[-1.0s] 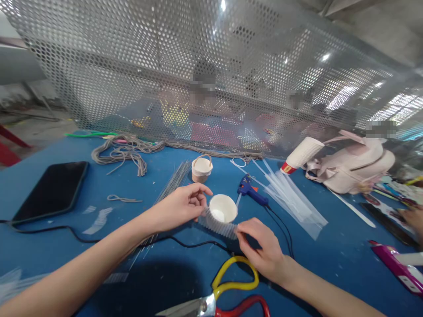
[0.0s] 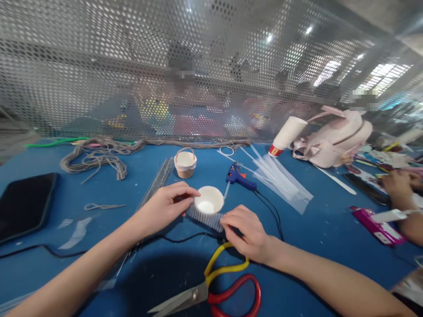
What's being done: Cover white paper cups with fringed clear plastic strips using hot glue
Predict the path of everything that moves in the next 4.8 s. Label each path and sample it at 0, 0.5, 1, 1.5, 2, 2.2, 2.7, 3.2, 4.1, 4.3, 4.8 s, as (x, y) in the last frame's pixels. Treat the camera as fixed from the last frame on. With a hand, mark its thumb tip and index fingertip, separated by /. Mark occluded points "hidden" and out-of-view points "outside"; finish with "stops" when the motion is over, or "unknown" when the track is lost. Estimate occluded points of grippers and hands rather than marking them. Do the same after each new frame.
fringed clear plastic strip: (206, 219) (218, 214) (217, 216) (208, 218) (214, 218) (217, 219) (223, 221) (236, 218) (215, 229) (198, 218) (194, 226)
blue hot glue gun: (238, 178) (238, 178) (238, 178) (238, 178) (238, 178) (238, 178) (238, 178) (238, 178) (237, 175) (244, 170) (273, 173)
left hand: (195, 199)/(200, 201) (198, 201)/(200, 205) (200, 205)/(201, 207) (196, 203)/(200, 206) (195, 208)/(203, 207) (201, 215)/(204, 208) (203, 215)/(202, 215) (200, 216)/(205, 213) (187, 216)/(189, 223) (175, 214)/(179, 220) (203, 220)/(211, 182)
right hand: (227, 227)/(220, 225) (228, 212)/(225, 211) (229, 208)/(223, 208) (229, 208)/(223, 210) (228, 208)/(223, 209) (228, 208)/(222, 208) (229, 206)/(223, 207) (235, 220)/(228, 220) (243, 183)/(237, 173) (247, 180)/(243, 168) (276, 189)/(264, 176)

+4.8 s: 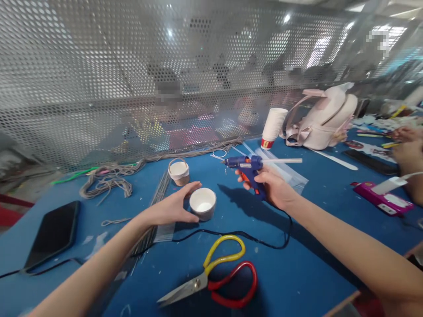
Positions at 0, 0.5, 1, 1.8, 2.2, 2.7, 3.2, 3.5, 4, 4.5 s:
white cut-down paper cup: (203, 203) (193, 199) (191, 210) (215, 223) (197, 219) (202, 222) (204, 226) (199, 225) (200, 229) (202, 230)
blue hot glue gun: (248, 166) (246, 185) (240, 203) (229, 191) (241, 191) (238, 219) (242, 226) (241, 220) (236, 224) (236, 227)
left hand: (197, 219)/(202, 185) (199, 211)/(188, 181) (195, 221)/(187, 194) (217, 247)/(201, 203) (208, 228)/(192, 201) (215, 235)/(202, 209) (212, 239)/(206, 215) (204, 231)/(203, 215) (206, 235)/(207, 217) (209, 237)/(207, 221)
right hand: (253, 180)/(242, 170) (246, 203)/(243, 178) (246, 222)/(237, 212) (226, 210)/(227, 200) (227, 210)/(230, 204) (239, 229)/(238, 226) (245, 233)/(244, 231) (238, 232)/(246, 231) (236, 235)/(241, 232) (240, 237)/(247, 237)

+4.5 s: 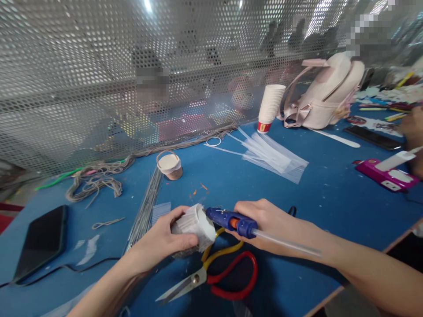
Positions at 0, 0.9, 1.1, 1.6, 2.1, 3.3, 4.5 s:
blue hot glue gun: (233, 221) (233, 230) (233, 230) (235, 232) (236, 237) stops
left hand: (202, 236)/(201, 216) (204, 240)/(200, 223) (202, 240)/(198, 222) (202, 242)/(197, 222) (199, 245)/(197, 220) (197, 251)/(196, 222) (201, 257)/(197, 220)
right hand: (237, 231)/(244, 230) (245, 233)/(247, 235) (246, 234)/(248, 239) (250, 238)/(252, 241) (250, 238)/(252, 243) (250, 247)/(261, 251) (249, 242)/(256, 248)

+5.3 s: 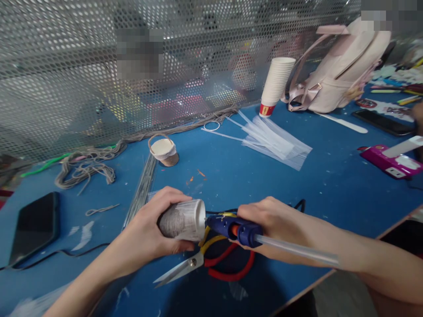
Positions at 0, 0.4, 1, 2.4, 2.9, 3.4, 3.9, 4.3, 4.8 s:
white cut-down paper cup: (184, 220) (182, 208) (115, 208) (138, 211) (146, 210) (135, 219) stops
fringed clear plastic strip: (154, 196) (154, 196) (154, 196) (157, 187) (152, 193) (140, 216) (114, 218) (117, 204) (114, 202)
blue hot glue gun: (235, 228) (247, 181) (215, 178) (177, 215) stops
left hand: (193, 241)/(191, 205) (191, 225)/(183, 194) (128, 213)/(104, 192) (150, 217)/(129, 205) (154, 220)/(133, 208) (94, 220)/(105, 208) (100, 208)/(95, 196) (107, 210)/(105, 199) (99, 202)/(96, 194)
right hand: (239, 235)/(251, 238) (238, 199)/(247, 195) (231, 177)/(220, 170) (162, 175)/(157, 170) (152, 180)/(146, 174) (141, 203)/(138, 189) (110, 213)/(122, 203) (135, 201)/(135, 184) (134, 190)/(138, 179)

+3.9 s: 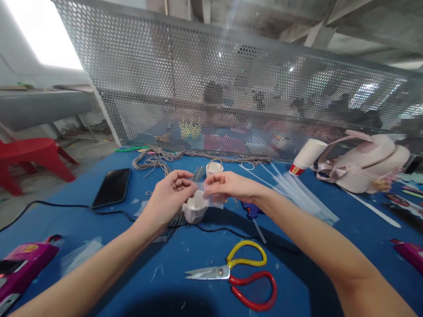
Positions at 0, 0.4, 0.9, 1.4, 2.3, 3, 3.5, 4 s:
white cut-down paper cup: (195, 208) (195, 208) (195, 208) (195, 208) (195, 208) (195, 208) (195, 205) (199, 218)
fringed clear plastic strip: (210, 195) (209, 189) (210, 186) (205, 186) (206, 188) (214, 191) (220, 191) (237, 208)
left hand: (200, 186)/(194, 179) (200, 190)/(194, 183) (199, 183)/(193, 178) (198, 182)/(194, 175) (202, 181)/(195, 169) (192, 190)/(193, 190) (199, 199)/(190, 200) (192, 220)/(198, 206)
right hand: (203, 192)/(205, 190) (213, 192)/(211, 182) (214, 185)/(215, 179) (219, 188)/(213, 189) (209, 187)/(211, 186) (207, 183)/(209, 185) (213, 183)/(214, 185) (227, 198)/(228, 199)

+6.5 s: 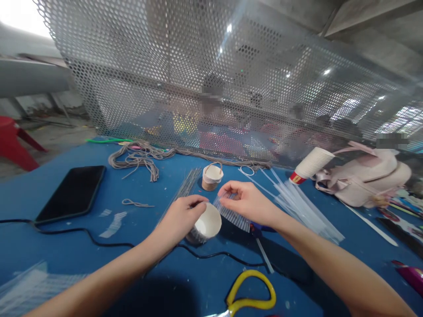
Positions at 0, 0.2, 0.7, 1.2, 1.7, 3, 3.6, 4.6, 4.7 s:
fringed clear plastic strip: (233, 216) (232, 216) (229, 217) (227, 219) (226, 218) (224, 219) (224, 219) (217, 202) (214, 196)
left hand: (206, 204)/(211, 207) (206, 206)/(211, 207) (204, 209)/(210, 208) (202, 203)/(211, 204) (204, 210)/(211, 207) (208, 208)/(210, 213) (211, 210)/(211, 215) (207, 206)/(204, 213) (205, 204)/(202, 209)
right hand: (223, 202)/(219, 200) (221, 204)/(218, 203) (218, 203)/(215, 202) (218, 204)/(214, 204) (215, 203)/(212, 204) (215, 202)/(211, 204) (215, 204)/(211, 205) (212, 202)/(211, 195) (214, 200)/(214, 190)

